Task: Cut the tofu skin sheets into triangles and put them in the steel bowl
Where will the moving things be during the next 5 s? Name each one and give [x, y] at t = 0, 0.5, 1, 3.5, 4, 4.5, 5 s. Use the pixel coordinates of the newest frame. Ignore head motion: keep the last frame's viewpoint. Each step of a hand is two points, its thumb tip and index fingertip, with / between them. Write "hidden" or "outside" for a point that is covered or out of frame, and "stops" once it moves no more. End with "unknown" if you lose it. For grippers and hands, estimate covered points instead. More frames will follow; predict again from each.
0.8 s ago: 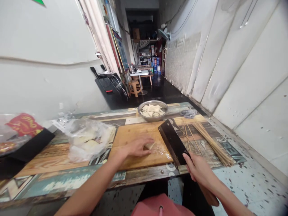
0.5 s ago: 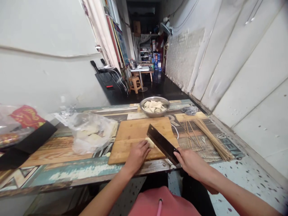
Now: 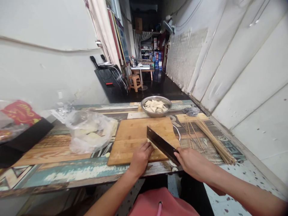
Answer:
black cleaver: [163, 145] [160, 143] [174, 136] hidden [178, 144] stops
rectangular tofu skin sheet: hidden hidden hidden [77, 131] [137, 134] [137, 132] [136, 129]
right hand: [176, 152]/[177, 157] [172, 150]/[175, 157] [184, 147]/[186, 156] unknown

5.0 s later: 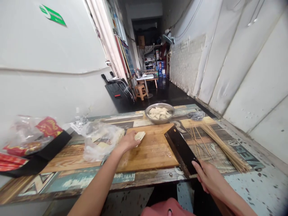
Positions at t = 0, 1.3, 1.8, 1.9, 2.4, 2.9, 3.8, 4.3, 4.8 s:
black cleaver: [182, 150] [166, 149] [164, 150] [162, 149] [159, 153] [158, 153] [173, 144] [182, 146] [179, 144]
rectangular tofu skin sheet: [140, 136] [155, 151] [154, 152] [154, 151] [150, 153] [149, 154] [149, 149] [152, 113] hidden
left hand: [138, 140]/[136, 134] [156, 156]/[155, 154] [155, 156]/[155, 154] [155, 156]/[155, 155] [149, 161]/[152, 157] [148, 160]/[152, 157] [145, 154]/[153, 143] [154, 116]/[153, 113] [163, 146]/[160, 142]
right hand: [193, 161]/[194, 170] [180, 155]/[183, 161] [176, 156]/[181, 161] [174, 155]/[179, 160] [173, 160]/[177, 166] [170, 159]/[175, 165] [186, 154]/[187, 161] [194, 156]/[194, 166] [192, 154]/[192, 163]

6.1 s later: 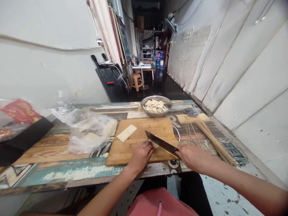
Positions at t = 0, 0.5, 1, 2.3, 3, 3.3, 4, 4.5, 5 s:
black cleaver: [162, 144] [170, 133] [175, 117] [145, 136] [143, 137] [142, 143] [143, 148] [150, 129] [163, 109]
rectangular tofu skin sheet: [127, 133] [127, 133] [127, 133] [136, 142] [138, 148] [136, 150] [135, 152] [136, 152] [142, 125]
left hand: [153, 149]/[154, 148] [149, 147]/[153, 145] [147, 101]/[148, 98] [138, 146]/[138, 141] [138, 152]/[141, 147] [134, 157]/[137, 152] [137, 157]/[138, 153] [137, 154]/[138, 145] [134, 146]/[136, 145]
right hand: [177, 152]/[182, 156] [185, 144]/[185, 148] [177, 115]/[180, 117] [155, 138]/[158, 143] [153, 140]/[156, 144] [155, 147]/[159, 151] [155, 151]/[159, 157] [163, 141]/[164, 144] [174, 119]/[176, 121]

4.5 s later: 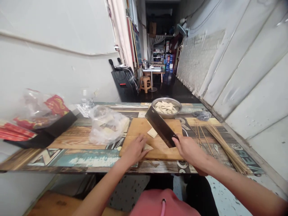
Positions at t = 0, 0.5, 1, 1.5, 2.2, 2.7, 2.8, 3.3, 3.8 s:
black cleaver: [162, 127] [174, 110] [187, 115] [170, 128] [160, 144] [154, 139] [159, 130] [175, 132] [185, 138]
rectangular tofu skin sheet: [148, 148] [153, 123] [158, 104] hidden hidden hidden hidden hidden hidden
square tofu skin piece: [153, 133] [153, 133] [153, 133] [154, 143] [151, 146] [149, 145] [150, 145] [149, 142] [155, 128]
left hand: [148, 150]/[149, 142] [145, 143]/[147, 142] [161, 110]/[161, 104] [152, 145]/[159, 138] [148, 153]/[152, 148] [147, 150]/[149, 148] [148, 148]/[150, 144] [149, 147]/[152, 136] [156, 128]/[160, 124]
right hand: [174, 139]/[175, 143] [185, 120]/[187, 122] [198, 125]/[198, 132] [183, 137]/[183, 142] [174, 148]/[178, 154] [169, 147]/[172, 149] [174, 143]/[175, 146] [187, 144]/[187, 150] [193, 151]/[195, 160]

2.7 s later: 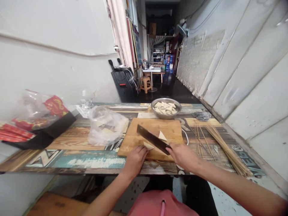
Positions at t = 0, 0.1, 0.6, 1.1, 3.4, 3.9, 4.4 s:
black cleaver: [153, 139] [159, 131] [175, 133] [185, 139] [187, 142] stops
square tofu skin piece: [148, 146] [149, 146] [149, 142] [154, 128] hidden hidden hidden
rectangular tofu skin sheet: hidden hidden hidden hidden hidden [125, 105] [145, 125]
left hand: [147, 151]/[149, 148] [147, 149]/[149, 144] [148, 147]/[152, 136] [156, 128]/[159, 124] [124, 122]/[121, 123] [122, 114]/[119, 109] [142, 132]/[142, 126]
right hand: [169, 147]/[171, 150] [173, 144]/[175, 147] [187, 145]/[186, 151] [193, 152]/[194, 162] [193, 157]/[195, 166] stops

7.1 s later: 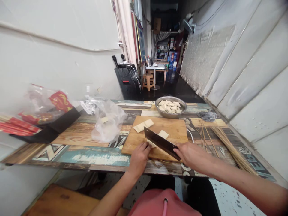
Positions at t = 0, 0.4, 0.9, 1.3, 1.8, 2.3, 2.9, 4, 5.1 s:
black cleaver: [162, 143] [157, 141] [176, 134] [189, 139] [195, 138] [177, 143] [173, 145] [192, 142] [178, 137]
rectangular tofu skin sheet: [152, 144] [152, 143] [152, 143] [157, 126] hidden hidden hidden hidden hidden
rectangular tofu skin sheet: [144, 125] [144, 125] [144, 125] [144, 125] [144, 125] [144, 125] [144, 125] [144, 125] [153, 129]
square tofu skin piece: [163, 134] [163, 134] [163, 134] [163, 134] [163, 134] [162, 138] [160, 143] [165, 109] hidden
left hand: [149, 150]/[152, 145] [149, 150]/[152, 145] [147, 146]/[156, 141] [159, 125]/[160, 124] [168, 127]/[165, 121] unknown
right hand: [175, 148]/[179, 154] [170, 148]/[174, 153] [189, 145]/[188, 150] [200, 152]/[201, 162] [205, 153]/[205, 163] [192, 153]/[193, 158] [187, 153]/[189, 160] [202, 154]/[200, 165] [192, 148]/[191, 156]

